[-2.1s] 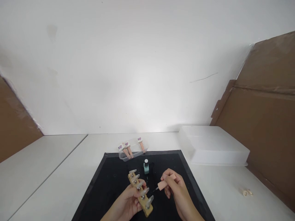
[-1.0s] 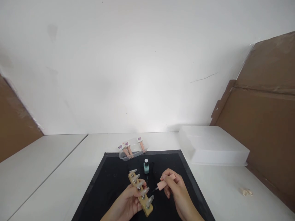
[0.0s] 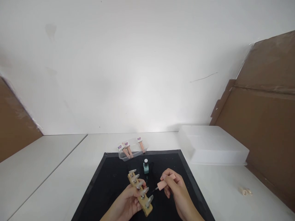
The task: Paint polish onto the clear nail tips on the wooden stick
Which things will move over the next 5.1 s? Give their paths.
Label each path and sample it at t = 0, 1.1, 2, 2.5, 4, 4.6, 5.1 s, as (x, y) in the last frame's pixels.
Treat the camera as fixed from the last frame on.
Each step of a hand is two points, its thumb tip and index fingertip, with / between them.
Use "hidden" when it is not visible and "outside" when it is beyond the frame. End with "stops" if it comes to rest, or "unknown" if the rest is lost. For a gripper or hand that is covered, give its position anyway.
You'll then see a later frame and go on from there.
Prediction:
pink-handled nail polish brush: (164, 184) (164, 184) (164, 184) (164, 184) (164, 188) (161, 191) (162, 191)
right hand: (162, 173)/(163, 181) (162, 174)/(163, 182) (161, 173)/(163, 182) (162, 174)/(163, 182) (161, 180)/(162, 187) (158, 182)/(160, 192) (160, 182)/(160, 191)

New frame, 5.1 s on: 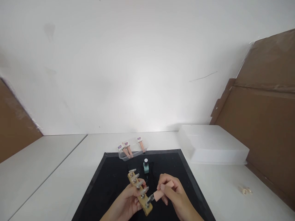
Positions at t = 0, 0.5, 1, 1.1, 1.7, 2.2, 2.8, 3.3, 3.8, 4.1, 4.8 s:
pink-handled nail polish brush: (161, 193) (163, 191) (161, 192) (162, 189) (160, 195) (162, 191) (164, 191) (164, 187) (161, 192) (164, 188) (164, 187)
right hand: (159, 183)/(160, 192) (160, 182)/(161, 190) (159, 184)/(159, 191) (160, 182)/(161, 188) (159, 187)/(159, 195) (160, 183)/(161, 192) (161, 182)/(162, 190) (162, 181)/(163, 188) (159, 184)/(160, 192) (162, 181)/(164, 189) (163, 180)/(164, 187)

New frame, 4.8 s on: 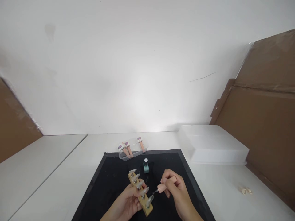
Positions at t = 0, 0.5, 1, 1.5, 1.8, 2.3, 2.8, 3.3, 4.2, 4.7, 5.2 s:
pink-handled nail polish brush: (164, 186) (165, 186) (165, 185) (165, 185) (165, 185) (166, 185) (161, 193) (164, 187) (164, 189) (165, 185) (162, 192)
right hand: (163, 179)/(164, 186) (163, 178)/(164, 184) (163, 176)/(164, 184) (163, 176)/(165, 184) (163, 175)/(165, 183) (164, 175)/(165, 184) (159, 185)/(160, 194) (162, 179)/(164, 187) (162, 181)/(164, 190) (164, 179)/(164, 184) (160, 184)/(161, 194)

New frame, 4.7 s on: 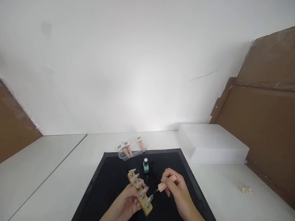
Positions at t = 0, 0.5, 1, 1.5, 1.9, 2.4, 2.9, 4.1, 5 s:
pink-handled nail polish brush: (165, 185) (162, 192) (165, 186) (161, 193) (165, 187) (161, 192) (165, 187) (164, 185) (166, 183)
right hand: (164, 179)/(164, 184) (160, 183)/(161, 193) (163, 179)/(164, 186) (158, 185)/(160, 194) (162, 180)/(164, 187) (160, 185)/(161, 193) (163, 179)/(164, 187) (162, 177)/(163, 183) (163, 173)/(165, 181)

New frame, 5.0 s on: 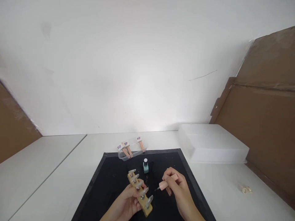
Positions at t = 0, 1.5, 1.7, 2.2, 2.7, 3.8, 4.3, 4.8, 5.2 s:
pink-handled nail polish brush: (166, 183) (166, 184) (164, 187) (162, 191) (165, 188) (163, 191) stops
right hand: (163, 173)/(165, 181) (163, 174)/(165, 182) (162, 178)/(164, 188) (160, 185)/(161, 193) (162, 180)/(164, 188) (160, 183)/(162, 192) (160, 182)/(161, 192) (161, 182)/(162, 192) (159, 185)/(161, 195)

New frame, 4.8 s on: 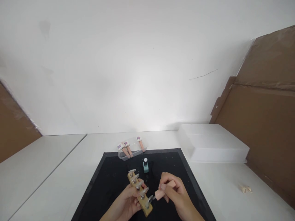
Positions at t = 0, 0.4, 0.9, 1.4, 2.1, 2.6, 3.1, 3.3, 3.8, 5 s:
pink-handled nail polish brush: (162, 192) (162, 194) (164, 187) (161, 194) (164, 187) stops
right hand: (160, 183)/(162, 193) (159, 186)/(161, 196) (162, 179)/(163, 186) (159, 185)/(161, 194) (162, 180)/(163, 187) stops

